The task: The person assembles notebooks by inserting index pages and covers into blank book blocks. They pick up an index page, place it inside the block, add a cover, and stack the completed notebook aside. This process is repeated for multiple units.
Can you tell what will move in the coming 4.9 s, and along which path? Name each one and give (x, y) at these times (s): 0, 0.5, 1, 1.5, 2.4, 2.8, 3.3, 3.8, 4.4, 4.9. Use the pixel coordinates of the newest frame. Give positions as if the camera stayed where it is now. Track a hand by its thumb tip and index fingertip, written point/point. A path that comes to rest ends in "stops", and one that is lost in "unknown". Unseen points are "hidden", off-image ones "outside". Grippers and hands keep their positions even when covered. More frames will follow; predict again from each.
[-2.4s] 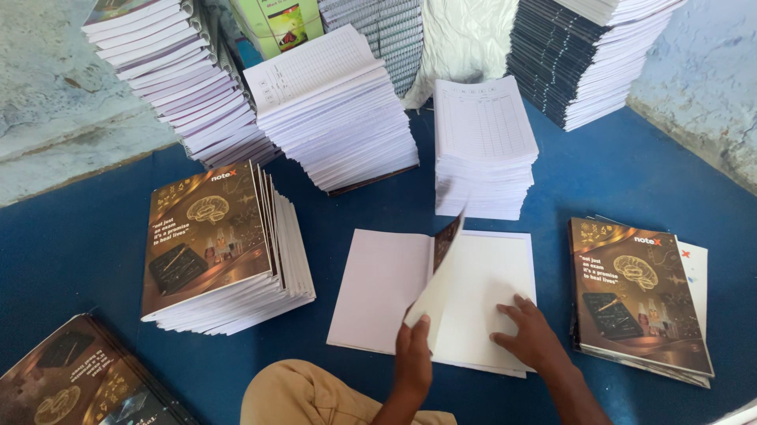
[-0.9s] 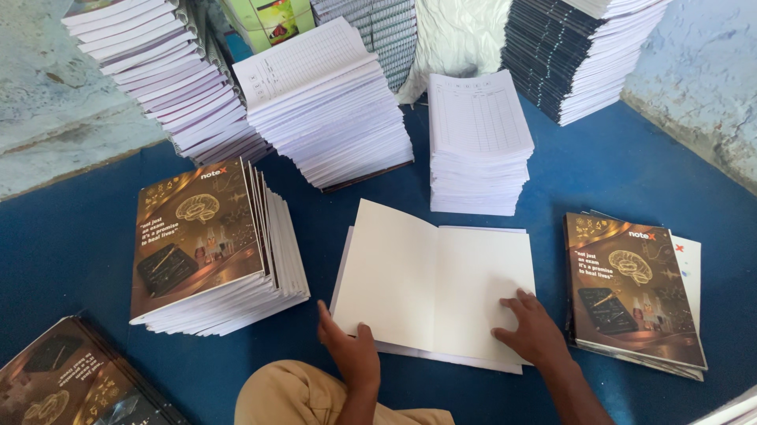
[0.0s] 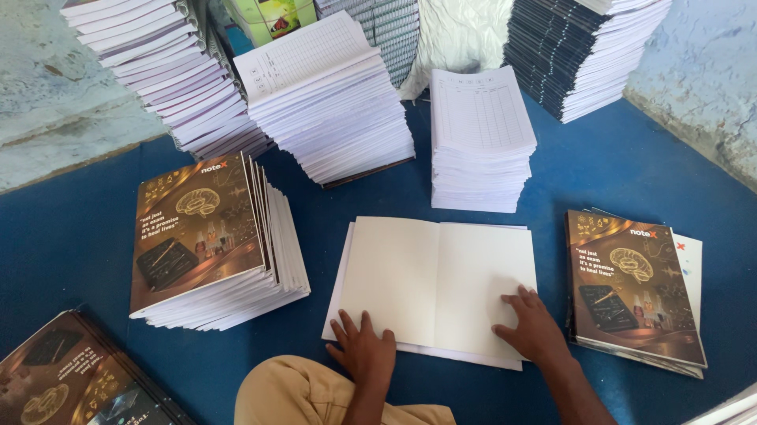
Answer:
left hand: (385, 332)/(362, 313) (393, 338)/(363, 317) (395, 338)/(367, 316) (395, 298)/(391, 288) (423, 193)/(425, 190) (420, 139)/(426, 139) (432, 138)/(430, 135) (440, 128)/(430, 131) (453, 119)/(443, 125) (450, 135)/(449, 136)
right hand: (494, 330)/(504, 296) (495, 329)/(506, 295) (479, 332)/(507, 295) stops

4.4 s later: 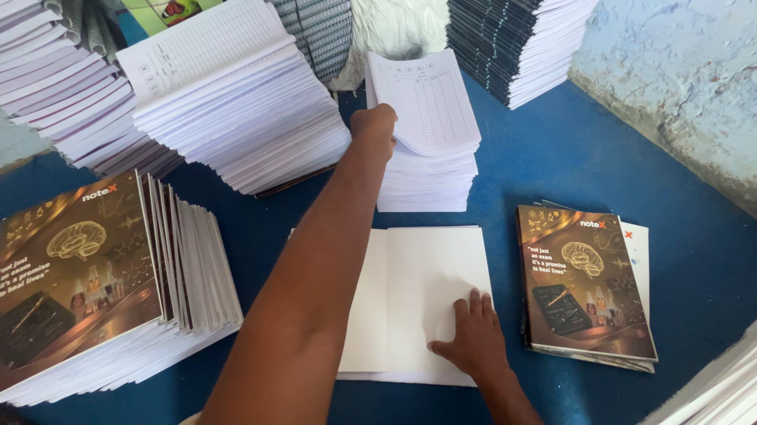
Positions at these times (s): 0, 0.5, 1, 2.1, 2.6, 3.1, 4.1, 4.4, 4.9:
white index page block: (426, 102) (421, 105) (417, 113) (417, 178) (415, 228) (419, 271) (440, 293) (447, 293) (448, 295)
left hand: (392, 113)/(383, 120) (391, 131)/(391, 132) (383, 150)/(375, 142) (367, 234)/(373, 223) (362, 290)/(363, 275) (368, 331)/(371, 318) (393, 346)/(393, 329) (394, 354)/(386, 331) (399, 359)/(390, 330)
right hand: (433, 349)/(459, 306) (433, 350)/(459, 308) (431, 349)/(459, 308) (430, 352)/(458, 309) (436, 355)/(461, 307) (468, 306)/(464, 297) (463, 315)/(472, 298) (470, 316)/(480, 299) (472, 318)/(484, 300)

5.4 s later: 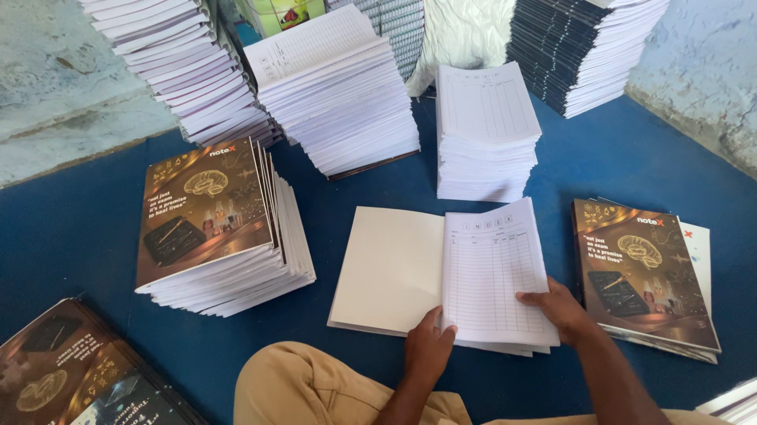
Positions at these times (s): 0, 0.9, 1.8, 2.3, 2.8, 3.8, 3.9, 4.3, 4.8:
brown printed notebook cover: (416, 273) (418, 277) (424, 269) (421, 268) (419, 267) (421, 261) (420, 261) (420, 253) (437, 248)
white index page block: (498, 274) (495, 280) (496, 273) (495, 272) (492, 271) (492, 272) (491, 271) (490, 270) (483, 271)
left hand: (454, 329)/(439, 308) (381, 279)/(377, 273) (354, 290)/(337, 274) (357, 287)/(341, 270) (357, 288)/(342, 270) (336, 279)/(367, 259) (361, 278)/(379, 265) (432, 318)/(424, 304) (431, 308)/(430, 304)
right hand: (519, 297)/(529, 279) (518, 303)/(526, 288) (518, 294)/(526, 281) (516, 292)/(524, 277) (511, 290)/(520, 278) (514, 290)/(527, 279) (513, 289)/(524, 278) (511, 289)/(522, 277) (502, 289)/(513, 279)

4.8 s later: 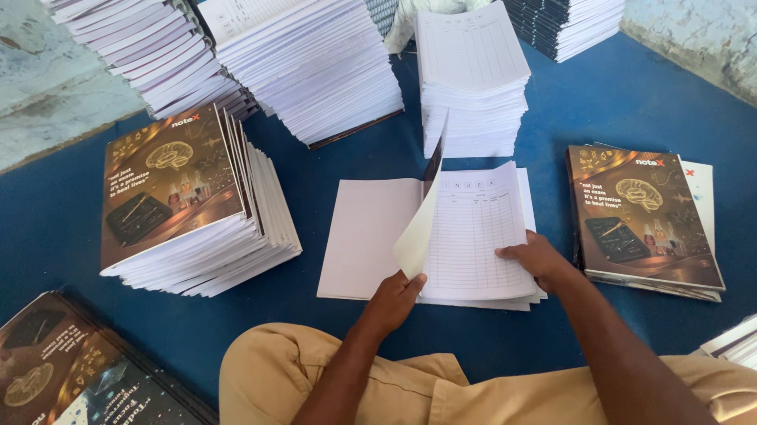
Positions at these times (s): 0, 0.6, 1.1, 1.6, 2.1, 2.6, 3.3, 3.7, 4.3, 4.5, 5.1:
brown printed notebook cover: (426, 213) (446, 198) (469, 215) (474, 217) (475, 222) (478, 225) (476, 230) (471, 234) (464, 240) (465, 241) (461, 227)
white index page block: (478, 235) (484, 236) (515, 234) hidden hidden hidden hidden hidden hidden hidden hidden
left hand: (424, 275)/(424, 272) (428, 274)/(428, 266) (428, 297)/(430, 258) (408, 298)/(433, 265) (412, 294)/(434, 267) (412, 295)/(436, 266) (416, 275)/(416, 251) (410, 249)/(421, 255) (416, 251)/(420, 264) (416, 251)/(423, 262) (422, 252)/(424, 238)
right hand: (499, 252)/(510, 241) (495, 252)/(505, 240) (505, 248)/(499, 243) (509, 240)/(503, 241) (507, 240)/(499, 245) (517, 216)/(510, 234) (501, 239)/(509, 246) (496, 241)/(503, 249) (492, 246)/(495, 254) (491, 246)/(495, 255) (486, 236)/(492, 241)

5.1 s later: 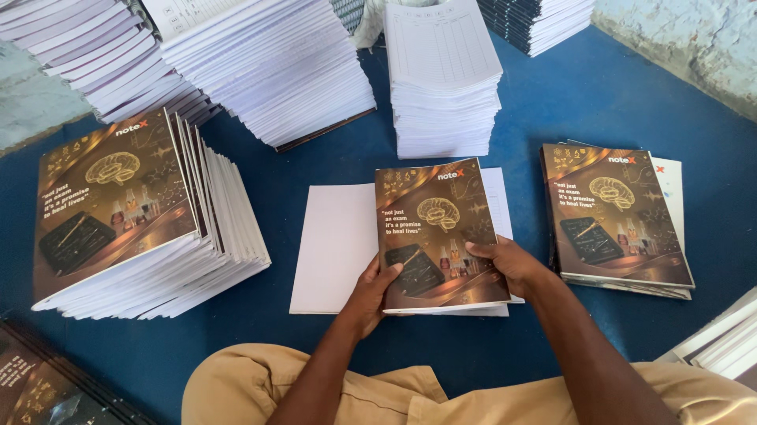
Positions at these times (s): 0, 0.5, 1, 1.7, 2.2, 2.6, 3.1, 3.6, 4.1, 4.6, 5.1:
brown printed notebook cover: (439, 236) (439, 237) (437, 245) (433, 241) (422, 238) (393, 220) (334, 184) (216, 153) (116, 160) (94, 194) (107, 200)
left hand: (399, 264)/(401, 247) (406, 275)/(403, 256) (401, 277)/(397, 254) (398, 274)/(394, 254) (384, 270)/(385, 249) (354, 258)/(355, 237) (291, 235)/(291, 209) (177, 213)/(172, 188) (66, 215)/(62, 192) (37, 240)/(37, 221) (59, 240)/(62, 225)
right hand: (465, 244)/(472, 248) (465, 246)/(468, 249) (464, 253)/(465, 261) (498, 242)/(496, 242) (488, 251)/(497, 244) stops

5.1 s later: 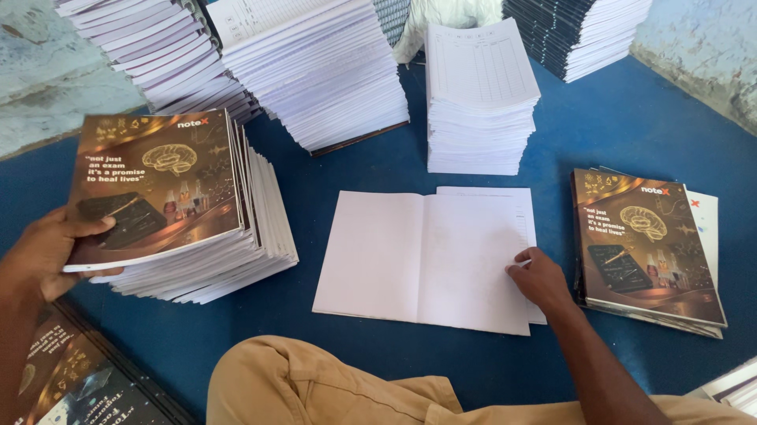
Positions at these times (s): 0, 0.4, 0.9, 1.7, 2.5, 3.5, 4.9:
blank white folded sheets: (421, 259) (421, 259) (421, 259) (421, 259) (421, 259) (421, 259) (441, 252)
left hand: (111, 220)/(112, 205) (119, 228)/(106, 247) (174, 217)/(148, 182) (309, 207)/(311, 187) (343, 244)/(342, 227) (348, 266)/(326, 256) (385, 254)/(389, 245)

